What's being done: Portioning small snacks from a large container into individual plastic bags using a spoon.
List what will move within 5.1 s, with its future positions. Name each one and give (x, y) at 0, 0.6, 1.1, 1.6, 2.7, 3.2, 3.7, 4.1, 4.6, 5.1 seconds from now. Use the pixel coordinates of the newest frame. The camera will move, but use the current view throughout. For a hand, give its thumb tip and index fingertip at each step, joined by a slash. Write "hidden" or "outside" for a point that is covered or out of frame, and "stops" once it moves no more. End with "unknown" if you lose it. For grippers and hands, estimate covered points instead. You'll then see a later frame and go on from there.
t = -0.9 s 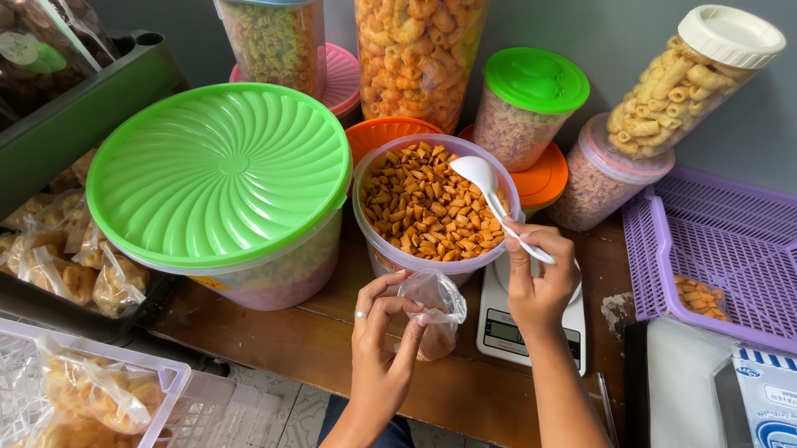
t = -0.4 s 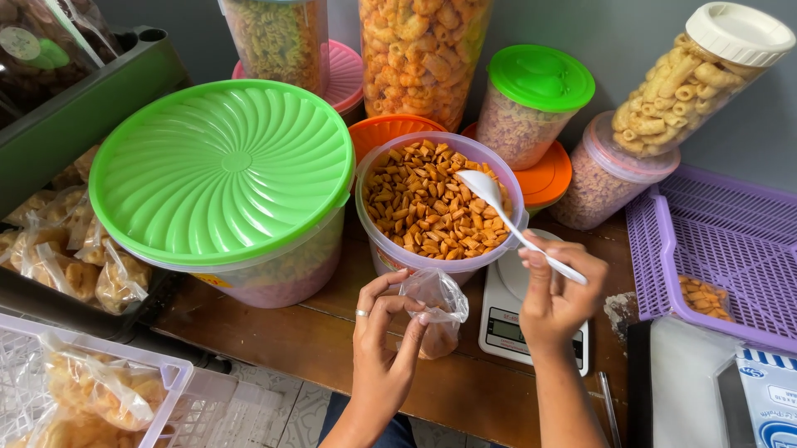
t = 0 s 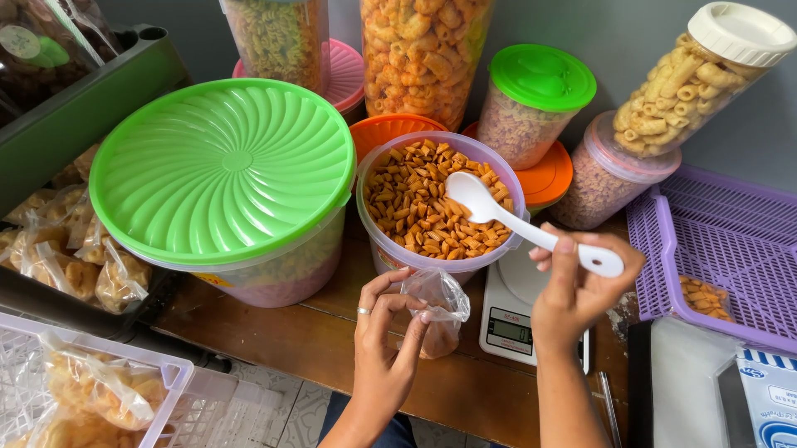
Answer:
white plastic spoon: (508, 220) (497, 205) (527, 227) (520, 306) (496, 216) stops
small clear plastic snack bag: (437, 311) (441, 311) (437, 309) (439, 314) (440, 312) (437, 328) (453, 353) (471, 349) (479, 346) (450, 330)
left hand: (423, 312)/(423, 310) (427, 311)/(427, 308) (423, 312)/(423, 309) (426, 313)/(426, 309) (426, 316)/(426, 313) (417, 308)/(428, 309) (446, 356)/(425, 292) (484, 386)/(464, 346) (429, 389)/(436, 364) (436, 390)/(441, 349)
right hand: (570, 240)/(593, 243) (565, 210)/(585, 211) (616, 237)/(637, 237) (619, 346)/(672, 334) (526, 339)/(551, 334) (468, 327)/(463, 323) (479, 331)/(476, 333) (472, 351)/(466, 331) (541, 337)/(546, 294) (501, 332)/(516, 282)

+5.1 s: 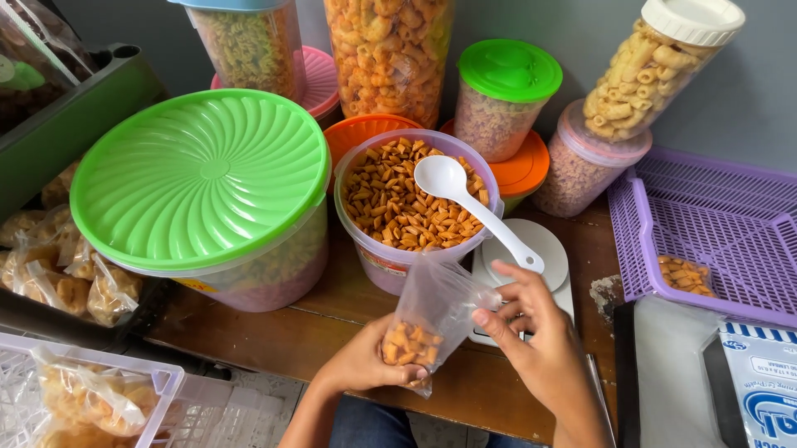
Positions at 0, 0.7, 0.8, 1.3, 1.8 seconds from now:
left hand: (423, 376)/(428, 337) (410, 366)/(414, 324) (416, 366)/(422, 326) (413, 382)/(426, 338) (414, 386)/(430, 336)
right hand: (479, 315)/(494, 267) (561, 316)/(578, 265) (513, 319)/(531, 271) (532, 311)/(532, 317) (517, 309)/(512, 311)

